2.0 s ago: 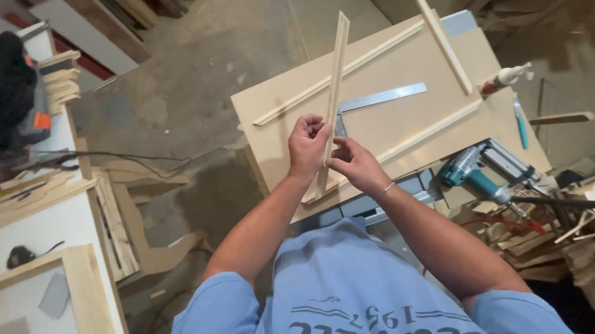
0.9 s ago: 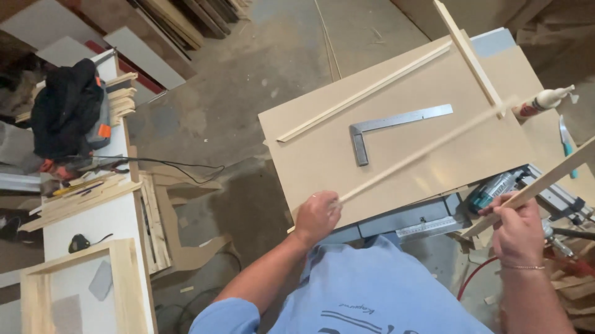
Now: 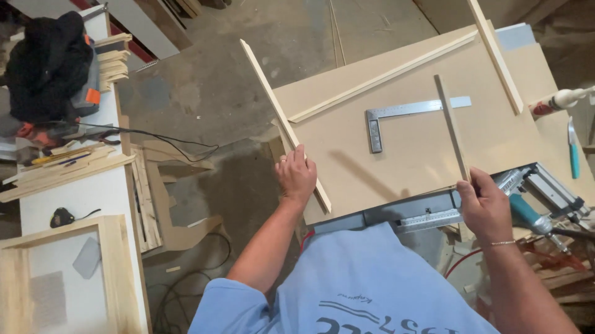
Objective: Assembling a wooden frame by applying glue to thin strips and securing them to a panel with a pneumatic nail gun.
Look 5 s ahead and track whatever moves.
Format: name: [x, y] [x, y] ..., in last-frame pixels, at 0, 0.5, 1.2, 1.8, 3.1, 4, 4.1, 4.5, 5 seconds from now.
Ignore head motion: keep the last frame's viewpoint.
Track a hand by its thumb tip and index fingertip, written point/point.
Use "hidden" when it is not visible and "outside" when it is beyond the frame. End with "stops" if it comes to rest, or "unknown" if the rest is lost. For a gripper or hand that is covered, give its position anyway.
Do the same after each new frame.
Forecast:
thin mitered wooden strip: [456, 139] [441, 181] [439, 172] [443, 148] [452, 155] [440, 163] [437, 164] [433, 169] [431, 170]
thin mitered wooden strip: [285, 125] [298, 134] [298, 131] [300, 132] [308, 157] [333, 139] stops
left hand: [306, 161]/[301, 147] [332, 176]/[322, 164] [385, 195]/[380, 189] [395, 192]/[395, 191] [373, 201]/[375, 194] [391, 200]/[390, 193] [392, 200]/[391, 193] [395, 201]/[392, 194] [397, 198]/[394, 191]
right hand: [461, 183]/[462, 180] [449, 187]/[445, 177] [431, 173]/[427, 168] [392, 202]/[389, 198] [414, 205]/[410, 204] [409, 199]/[405, 202] [406, 201]/[402, 203] [402, 200]/[402, 203] [405, 197]/[406, 201]

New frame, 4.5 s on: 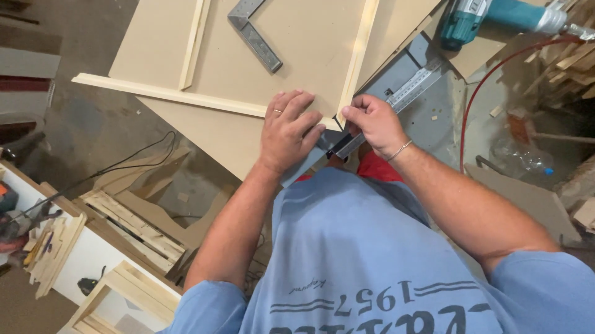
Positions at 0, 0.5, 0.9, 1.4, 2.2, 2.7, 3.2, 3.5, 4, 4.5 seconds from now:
thin mitered wooden strip: [362, 42] [358, 47] [358, 50] [353, 56] [353, 60] [352, 62] [354, 62] [353, 61] [353, 59] [354, 54]
left hand: [327, 124]/[319, 118] [328, 119]/[320, 113] [327, 117]/[320, 111] [328, 118]/[320, 112] [321, 114]/[346, 90] [325, 121]/[349, 92] [332, 122]/[348, 92] stops
right hand: [343, 108]/[347, 110] [344, 104]/[350, 106] [344, 103]/[350, 105] [343, 105]/[350, 107] [343, 107]/[347, 113] [342, 107]/[349, 113] [342, 107]/[349, 113] [341, 107]/[349, 114] [341, 114]/[350, 118] [366, 102]/[352, 116]

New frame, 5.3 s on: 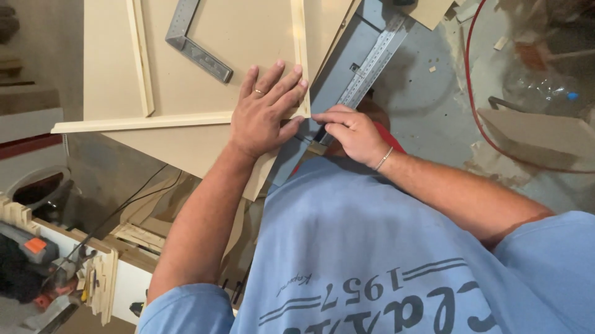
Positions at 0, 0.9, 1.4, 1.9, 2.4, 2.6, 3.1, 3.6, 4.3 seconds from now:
thin mitered wooden strip: [298, 30] [297, 33] [298, 31] [299, 32] [299, 26] [297, 8] outside [297, 9] [303, 30]
thin mitered wooden strip: [181, 120] [179, 121] [179, 119] [180, 118] [178, 119] [173, 119] [173, 114] [185, 117] [224, 111]
teal and silver pneumatic nail gun: outside outside outside outside outside outside outside [491, 63] [383, 117]
right hand: [327, 125]/[313, 116] [340, 107]/[335, 129] [337, 94]/[328, 108] [339, 87]/[326, 106] [344, 99]/[350, 111] [401, 42]/[410, 65] outside [465, 105]/[468, 103] [380, 132]/[366, 125]

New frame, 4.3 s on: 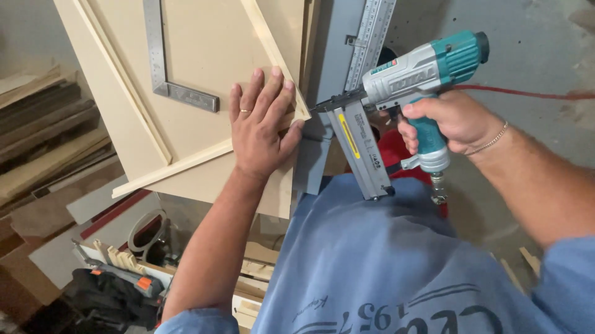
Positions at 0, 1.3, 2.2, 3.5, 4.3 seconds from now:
thin mitered wooden strip: [263, 32] [266, 43] [269, 47] [269, 49] [272, 54]
teal and silver pneumatic nail gun: [404, 93] [396, 92] [392, 93] [394, 97] [398, 97]
right hand: [407, 113]/[387, 109] [400, 115]/[382, 119] [400, 117]/[384, 125] [395, 123]/[380, 126] [399, 122]/[385, 128]

